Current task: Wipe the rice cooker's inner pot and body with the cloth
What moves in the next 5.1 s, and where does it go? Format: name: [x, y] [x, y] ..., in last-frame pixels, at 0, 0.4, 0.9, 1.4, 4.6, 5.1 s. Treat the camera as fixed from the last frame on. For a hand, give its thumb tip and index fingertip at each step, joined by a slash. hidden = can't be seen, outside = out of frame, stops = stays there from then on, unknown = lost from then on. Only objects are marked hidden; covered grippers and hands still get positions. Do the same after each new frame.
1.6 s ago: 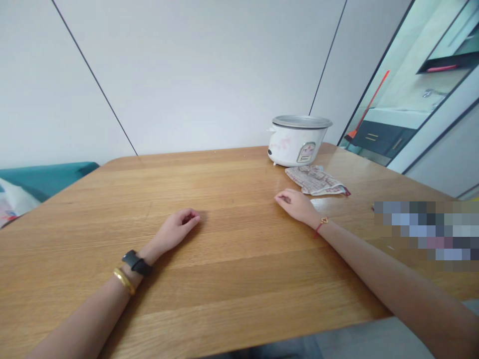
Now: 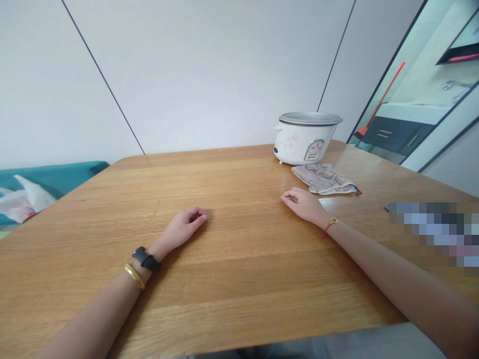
white rice cooker body: [305, 143] [305, 143] [305, 143] [305, 143] [163, 164] [150, 163]
metal inner pot: [310, 119] [310, 119] [310, 119] [310, 119] [155, 136] [142, 137]
left hand: [207, 216]/[205, 222] [207, 217]/[205, 222] [206, 218]/[207, 221] [207, 218]/[206, 222] [96, 134]/[110, 147] unknown

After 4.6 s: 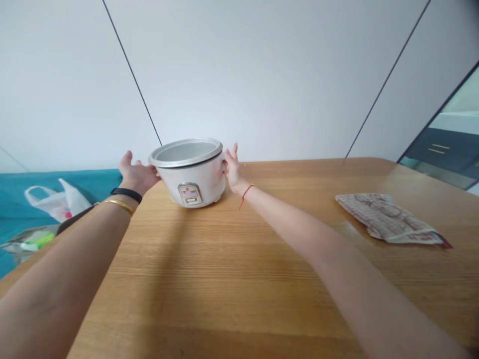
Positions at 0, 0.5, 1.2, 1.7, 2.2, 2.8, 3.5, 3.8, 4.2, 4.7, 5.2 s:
white rice cooker body: [192, 182] [181, 183] stops
metal inner pot: [187, 153] [175, 155] stops
patterned cloth: [388, 218] [388, 218] [273, 222] [193, 234] [165, 242] stops

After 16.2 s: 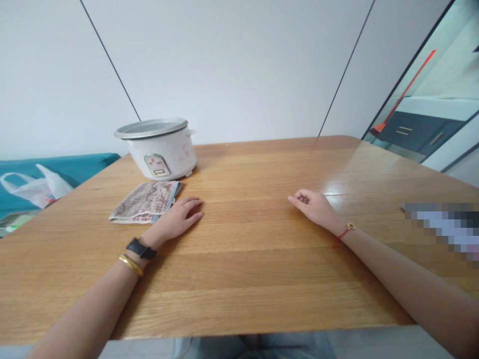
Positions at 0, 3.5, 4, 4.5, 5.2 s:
white rice cooker body: [160, 154] [244, 148] stops
metal inner pot: [152, 129] [244, 119] [247, 122] stops
patterned cloth: [147, 201] [147, 201] [147, 201] [205, 211] [281, 195]
left hand: [203, 213]/[203, 202] [198, 111]/[215, 117] [197, 142]/[196, 148] [206, 191]/[196, 188] [234, 118]/[218, 116]

